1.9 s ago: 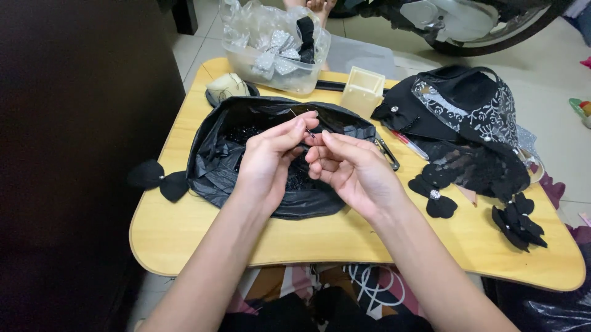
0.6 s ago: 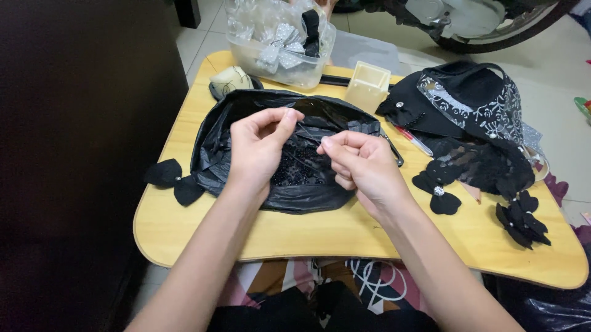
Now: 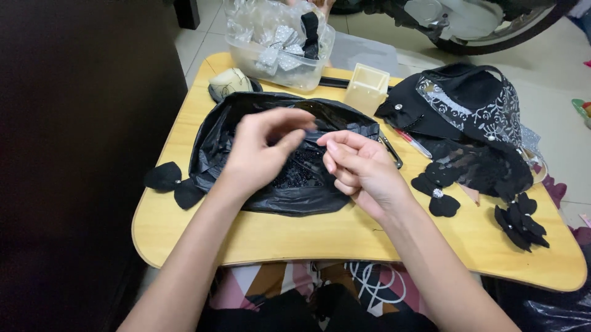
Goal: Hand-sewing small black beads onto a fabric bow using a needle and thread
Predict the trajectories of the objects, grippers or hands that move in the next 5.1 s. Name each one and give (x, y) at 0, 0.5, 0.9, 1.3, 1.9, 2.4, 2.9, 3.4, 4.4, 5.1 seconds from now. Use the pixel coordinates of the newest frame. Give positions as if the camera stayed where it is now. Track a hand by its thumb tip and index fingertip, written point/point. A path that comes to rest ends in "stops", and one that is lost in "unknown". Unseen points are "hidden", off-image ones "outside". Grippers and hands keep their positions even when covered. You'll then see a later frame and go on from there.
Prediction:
sewing needle with black thread: (319, 138) (320, 142) (328, 147) (347, 146) (339, 143) (318, 162) stops
left hand: (301, 137)/(313, 118) (312, 146)/(316, 149) (311, 153)/(313, 147) (315, 176)/(309, 170) (269, 139)/(274, 140) (290, 150)/(295, 151) stops
right hand: (331, 144)/(321, 137) (326, 142)/(316, 147) (333, 148)/(328, 155) (354, 148)/(349, 146) (346, 149)/(342, 150) (332, 169)/(325, 162) (331, 171)/(326, 164) (334, 170)/(330, 163) (330, 171)/(325, 164) (329, 171)/(325, 165)

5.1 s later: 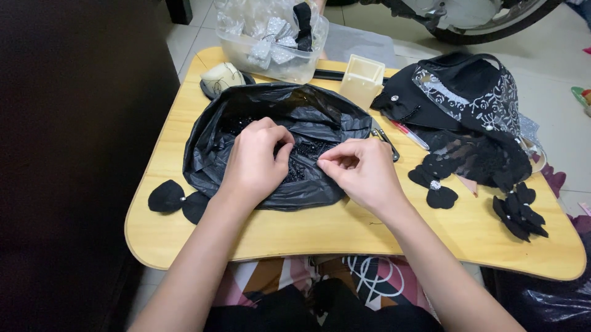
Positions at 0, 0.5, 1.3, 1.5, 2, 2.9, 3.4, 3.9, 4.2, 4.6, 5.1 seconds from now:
black fabric bow with rhinestone center: (181, 200) (181, 200) (181, 200) (181, 200) (181, 200) (181, 200) (181, 200) (181, 200) (181, 200) (194, 224) (283, 154)
sewing needle with black thread: (312, 160) (313, 160) (312, 160) (311, 160) (315, 140) (333, 128) (329, 130) (334, 114) (343, 112) (416, 100) (431, 102)
left hand: (285, 146)/(290, 147) (284, 146)/(289, 146) (286, 146)/(290, 147) (287, 146)/(290, 147) (283, 137)/(287, 137) (335, 135)/(335, 123) (329, 133)/(324, 124) (332, 131)/(341, 133) (333, 130)/(340, 133) (309, 135)/(315, 141) (292, 127)/(296, 145)
right hand: (326, 166)/(322, 160) (326, 166)/(322, 160) (326, 167)/(322, 159) (325, 167)/(321, 159) (324, 146)/(328, 136) (336, 128)/(328, 132) (332, 135)/(326, 136) (340, 121)/(336, 118) (341, 123)/(337, 118) (424, 97)/(422, 97) (434, 109)/(434, 108)

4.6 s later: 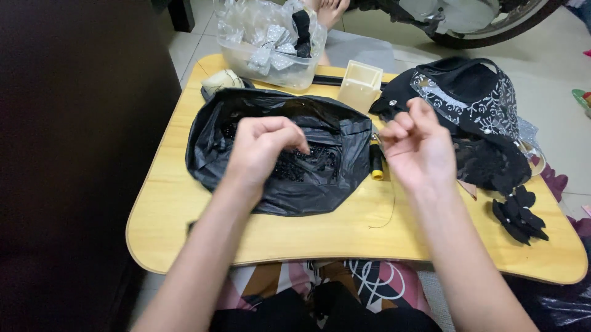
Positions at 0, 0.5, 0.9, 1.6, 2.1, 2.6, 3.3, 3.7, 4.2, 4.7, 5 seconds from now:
black fabric bow with rhinestone center: (192, 228) (279, 158) (309, 174) (315, 167) (316, 174) (319, 174) (319, 175) (314, 174) (249, 162) (226, 158) (283, 157)
sewing needle with black thread: (410, 103) (425, 105) hidden hidden hidden hidden hidden hidden (349, 159) (338, 152) (330, 147)
left hand: (304, 139)/(310, 145) (287, 132)/(292, 149) (316, 149)/(320, 155) (312, 155)/(316, 140) (318, 152)/(322, 148) (319, 149)/(322, 145) (319, 154)/(320, 147) (312, 151)/(315, 148) (232, 137)/(237, 134) (206, 136)/(210, 132) (271, 132)/(277, 129)
right hand: (418, 100)/(415, 101) (428, 112)/(428, 112) (341, 127)/(326, 119) (334, 149)/(330, 144) (335, 149)/(329, 148) (336, 150)/(331, 143) (333, 150)/(332, 144) (331, 150)/(329, 144) (361, 127)/(359, 120) (421, 111)/(421, 116) (381, 118)/(376, 118)

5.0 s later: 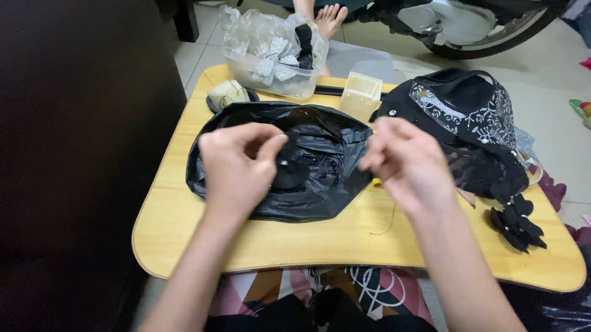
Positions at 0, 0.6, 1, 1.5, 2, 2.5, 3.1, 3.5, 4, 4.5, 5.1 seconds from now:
black fabric bow with rhinestone center: (286, 163) (312, 164) (311, 165) (310, 165) (315, 163) (316, 168) (270, 162) (292, 172) (298, 183) (305, 165) (303, 163)
sewing needle with black thread: (332, 154) (317, 145) (317, 145) (317, 145) (317, 143) (323, 131) (457, 110) (354, 141) (326, 161) stops
left hand: (275, 139)/(281, 137) (303, 139)/(308, 135) (304, 140)/(308, 136) (303, 141)/(310, 138) (308, 140)/(316, 145) (315, 143)/(328, 144) (275, 138)/(278, 130) (301, 149)/(308, 139) (316, 161)/(320, 159) (316, 158)/(318, 154) (321, 151)/(321, 150)
right hand: (382, 126)/(377, 125) (325, 154)/(318, 155) (323, 153)/(318, 156) (325, 153)/(318, 157) (324, 147)/(317, 148) (334, 126)/(334, 132) (463, 108)/(457, 112) (368, 139)/(359, 136) (328, 170)/(332, 174) (327, 166)/(335, 173) (322, 171)/(329, 177)

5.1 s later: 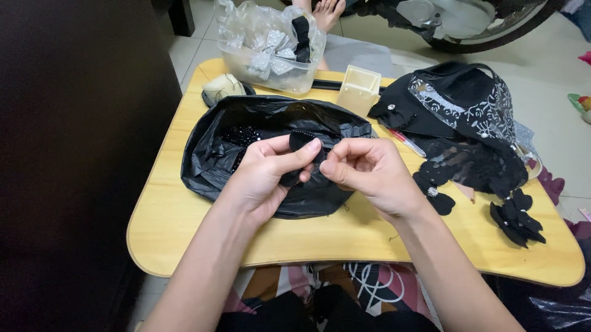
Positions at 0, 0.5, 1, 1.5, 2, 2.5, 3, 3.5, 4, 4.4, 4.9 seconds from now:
black fabric bow with rhinestone center: (300, 158) (301, 156) (296, 164) (300, 165) (306, 165) (307, 166) (310, 166) (311, 166) (312, 167) (310, 165) (285, 153)
left hand: (319, 146)/(318, 145) (313, 145)/(314, 150) (304, 138)/(307, 138) (305, 139)/(312, 146) (317, 152)/(323, 151) (320, 158)/(325, 158) (321, 158)/(329, 158) (321, 159)/(330, 159) (322, 160)/(331, 161) (318, 155)/(327, 154) (294, 151)/(294, 140)
right hand: (319, 166)/(327, 172) (344, 140)/(333, 141) (325, 152)/(323, 144) (317, 165)/(326, 165) (339, 144)/(331, 144) (333, 144)/(332, 146) (333, 147)/(332, 148) (338, 149)/(336, 152) (335, 152)/(334, 153) (330, 151)/(332, 137) (350, 143)/(350, 137)

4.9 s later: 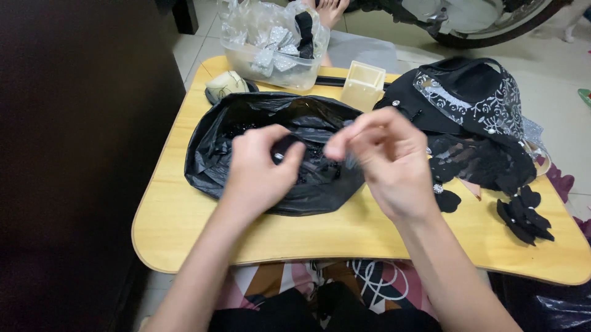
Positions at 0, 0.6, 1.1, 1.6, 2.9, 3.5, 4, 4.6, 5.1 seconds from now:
black fabric bow with rhinestone center: (286, 150) (264, 158) (277, 165) (296, 174) (299, 176) (300, 176) (300, 164) (226, 134) (291, 151)
sewing needle with black thread: (329, 152) (458, 90) (411, 106) (319, 152) (321, 158) (321, 166) (318, 148) (400, 168) (319, 134)
left hand: (296, 149)/(296, 138) (267, 156)/(274, 159) (280, 148)/(296, 146) (306, 160)/(315, 161) (310, 164)/(316, 167) (316, 163)/(321, 171) (312, 142)/(312, 139) (222, 109)/(225, 106) (293, 135)/(291, 124)
right hand: (352, 140)/(352, 134) (470, 90)/(461, 97) (417, 103)/(412, 108) (326, 141)/(323, 143) (327, 146)/(326, 150) (327, 152)/(326, 153) (321, 150)/(325, 159) (410, 170)/(415, 175) (330, 141)/(325, 119)

